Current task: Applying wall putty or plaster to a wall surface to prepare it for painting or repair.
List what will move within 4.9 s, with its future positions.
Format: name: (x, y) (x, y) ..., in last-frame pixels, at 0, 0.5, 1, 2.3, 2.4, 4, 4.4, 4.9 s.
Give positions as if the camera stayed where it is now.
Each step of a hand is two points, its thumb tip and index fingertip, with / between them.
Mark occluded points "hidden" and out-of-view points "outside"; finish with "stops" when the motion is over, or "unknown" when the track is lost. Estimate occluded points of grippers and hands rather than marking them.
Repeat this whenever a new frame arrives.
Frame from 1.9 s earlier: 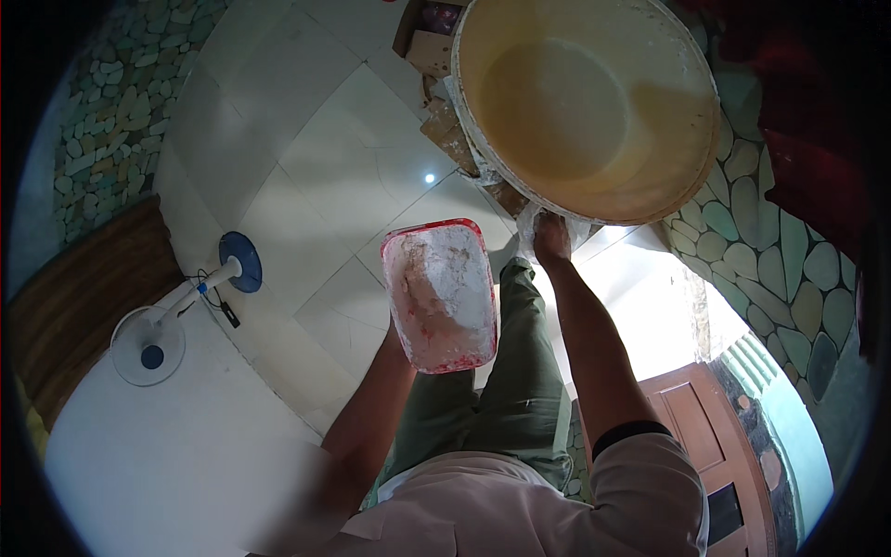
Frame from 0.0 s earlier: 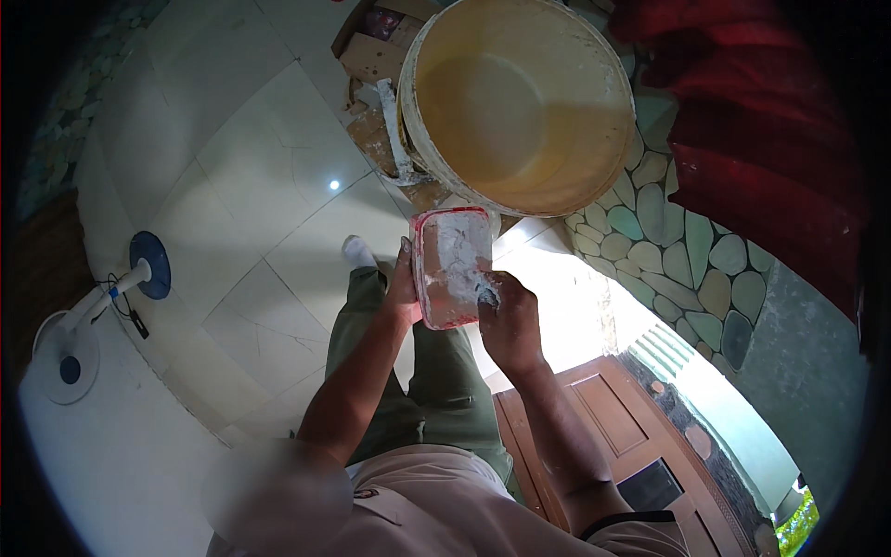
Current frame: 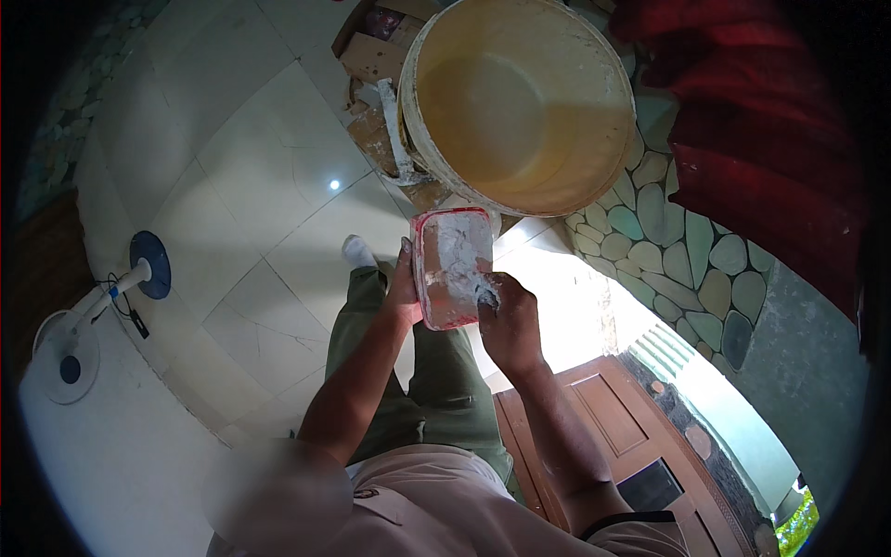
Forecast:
red rectangular plastic putty tub: (452, 267) (451, 274) (441, 276) (437, 268) (437, 266) (401, 243) (387, 253) (370, 270)
left hand: (403, 235)/(451, 231) (406, 241)/(451, 242) (400, 242)/(449, 240) (396, 231)/(442, 228) (392, 229)/(443, 224) (373, 220)/(410, 201) (351, 227)/(393, 215) (324, 240)/(366, 225)
right hand: (489, 301)/(483, 272) (471, 317)/(463, 287) (451, 299)/(443, 265) (457, 285)/(456, 249) (463, 279)/(457, 248) (492, 224)/(472, 205) (457, 108)/(455, 115) (450, 134)/(451, 130)

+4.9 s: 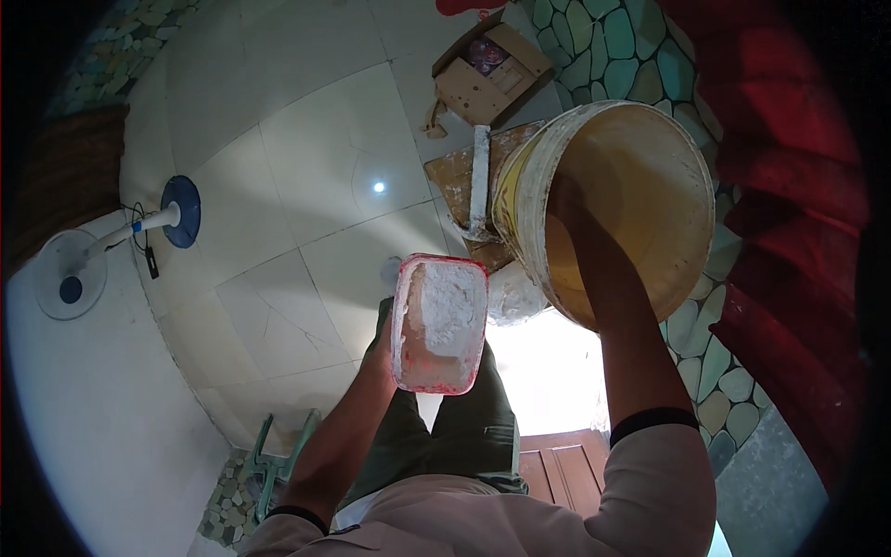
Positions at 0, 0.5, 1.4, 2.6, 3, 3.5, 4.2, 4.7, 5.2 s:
red rectangular plastic putty tub: (440, 324) (451, 328) (478, 336) (533, 317) (555, 353) (557, 397) (556, 452) (571, 492) (545, 494)
right hand: (540, 191)/(542, 187) (559, 182)/(566, 180) (595, 180)/(587, 185) (611, 254)/(591, 259) (593, 340)/(593, 328) (634, 484)/(591, 423) outside/(637, 552) (635, 539)/(642, 552) outside

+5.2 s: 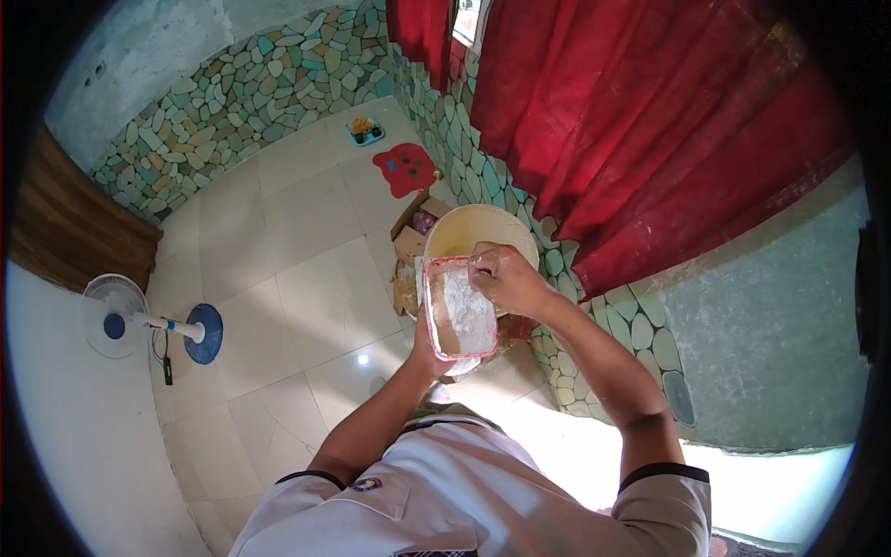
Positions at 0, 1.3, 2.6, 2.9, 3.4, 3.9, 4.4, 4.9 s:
red rectangular plastic putty tub: (461, 308) (441, 361) (463, 387) (464, 383) (466, 371) (478, 352) (447, 355) (446, 376)
red plastic putty scraper: (519, 327) (519, 327) (519, 327) (532, 329) (530, 321) (555, 345) (479, 371) (437, 389)
left hand: (437, 293)/(467, 284) (416, 332)/(449, 329) (443, 369)/(467, 361) (442, 368)/(463, 360) (438, 359)/(459, 347) (447, 349)/(476, 328) (413, 358)/(443, 331) (417, 376)/(441, 353)
right hand: (479, 282)/(475, 278) (463, 328)/(451, 317) (517, 345)/(523, 349) (520, 339)/(518, 350) (538, 325)/(540, 323) (550, 321)/(549, 305) (485, 349)/(487, 331) (472, 365)/(471, 343)

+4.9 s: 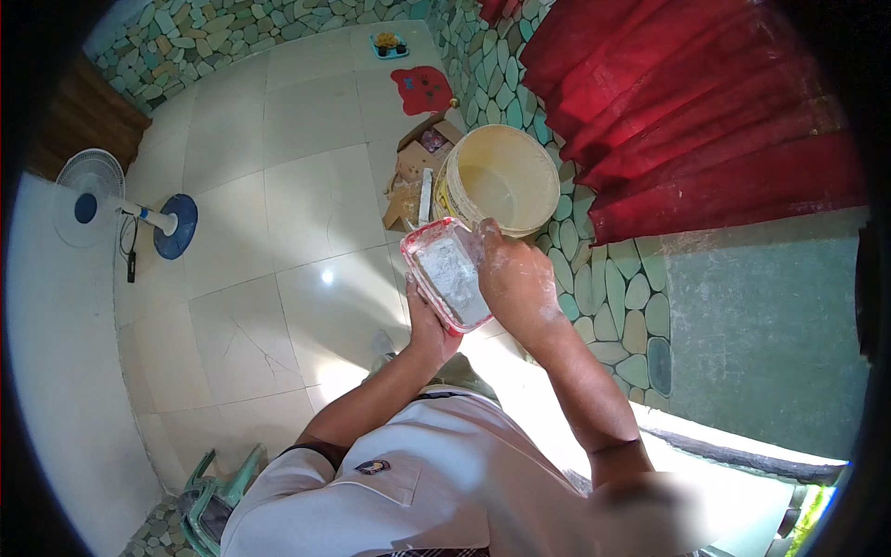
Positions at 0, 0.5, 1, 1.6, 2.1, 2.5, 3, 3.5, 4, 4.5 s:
red rectangular plastic putty tub: (448, 274) (443, 285) (436, 281) (443, 285) (445, 289) (444, 288) (444, 299) (451, 295) (506, 312) (512, 329)
red plastic putty scraper: (472, 248) (460, 269) (450, 274) (455, 269) (452, 293) (471, 273) (455, 291) (458, 294) (539, 299) (534, 323)
left hand: (417, 269)/(448, 249) (401, 275)/(436, 256) (394, 275)/(428, 254) (398, 270)/(434, 251) (401, 271)/(436, 252) (405, 268)/(436, 247) (401, 279)/(434, 257) (410, 287)/(440, 264) (475, 301)/(501, 274) (474, 324)/(499, 290)
right hand: (491, 257)/(494, 234) (468, 282)/(466, 267) (461, 295)/(460, 282) (466, 284)/(458, 267) (459, 315)/(449, 291) (485, 301)/(479, 281) (463, 307)/(460, 292) (472, 318)/(467, 296) (553, 327)/(550, 310) (543, 335)/(532, 317)

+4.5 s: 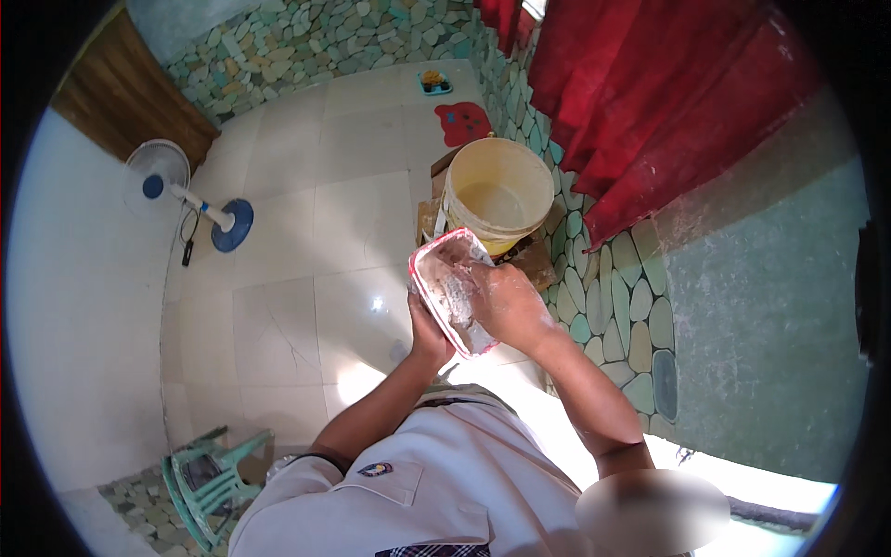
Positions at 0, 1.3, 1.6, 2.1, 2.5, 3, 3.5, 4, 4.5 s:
red rectangular plastic putty tub: (455, 291) (301, 209) (296, 164) (333, 107) (359, 84) (367, 86) (357, 96) (345, 97) (342, 100)
red plastic putty scraper: (475, 285) (295, 199) (304, 144) (349, 85) (372, 62) (361, 69) (346, 47) (330, 62) (323, 67)
left hand: (414, 279)/(444, 254) (272, 202)/(300, 183) (265, 162)/(294, 146) (306, 105)/(328, 96) (341, 76)/(364, 72) (348, 77)/(375, 78) (338, 85)/(366, 87) (326, 86)/(352, 87) (322, 90)/(349, 91)
right hand: (475, 293)/(466, 274) (297, 198)/(295, 188) (306, 151)/(308, 141) (348, 88)/(345, 86) (369, 64)/(371, 63) (361, 73)/(366, 73) (342, 50)/(352, 51) (329, 66)/(334, 60) (321, 71)/(326, 66)

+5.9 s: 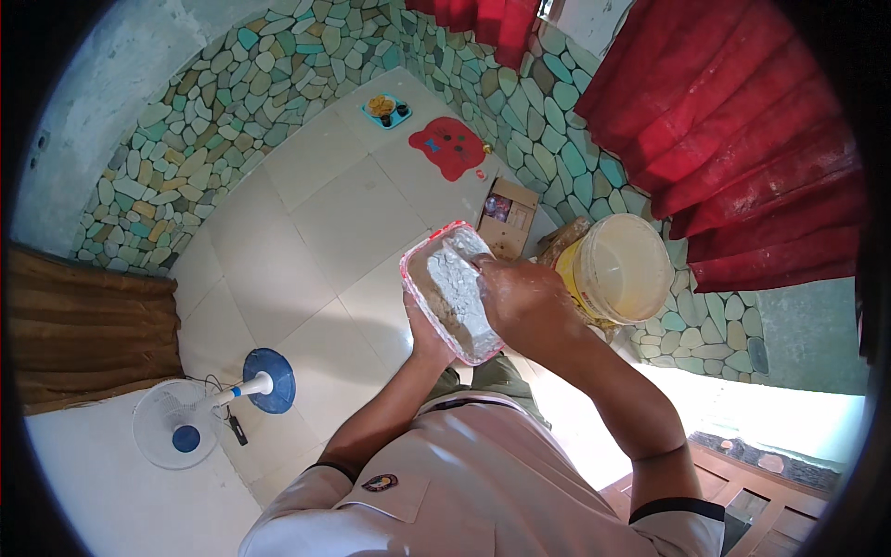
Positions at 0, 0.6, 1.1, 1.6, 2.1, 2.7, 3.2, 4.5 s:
red rectangular plastic putty tub: (452, 291) (461, 296) (460, 288) (492, 281) (500, 274) (540, 276) (584, 271) (625, 232)
red plastic putty scraper: (482, 274) (471, 296) (479, 278) (515, 265) (520, 269) (555, 275) (598, 270) (664, 216)
left hand: (408, 271)/(444, 246) (413, 276)/(449, 256) (417, 273)/(449, 250) (451, 265)/(480, 248) (477, 257)/(496, 250) (524, 259)/(538, 258) (562, 248)/(577, 249) (606, 209)/(623, 209)
right hand: (489, 291)/(483, 270) (477, 311)/(470, 296) (490, 299)/(485, 282) (519, 273)/(523, 259) (598, 260)/(597, 265) (574, 276)/(568, 276) (612, 255)/(601, 260) (666, 218)/(666, 211)

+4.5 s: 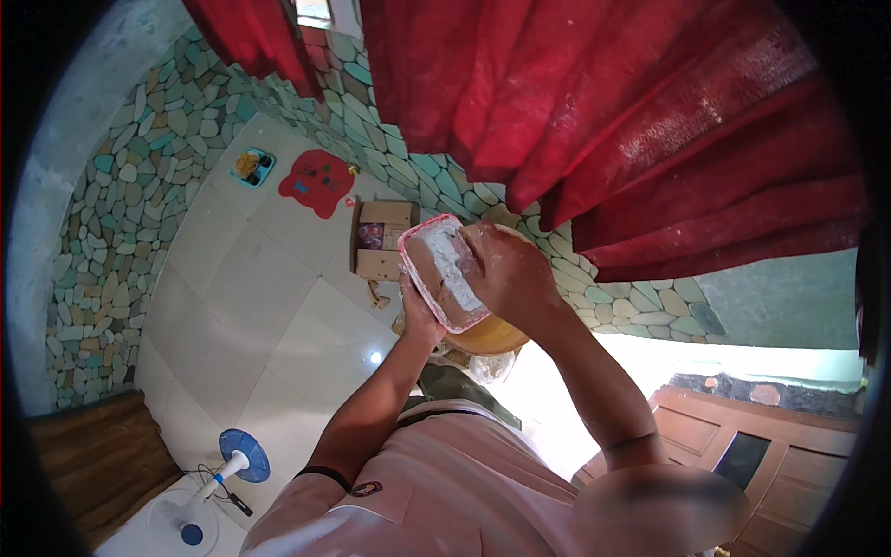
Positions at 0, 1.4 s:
red rectangular plastic putty tub: (445, 273) (241, 414)
red plastic putty scraper: (469, 255) (221, 421)
left hand: (408, 259)/(440, 242) (220, 430)/(220, 401)
right hand: (471, 258)/(474, 243) (226, 422)/(221, 414)

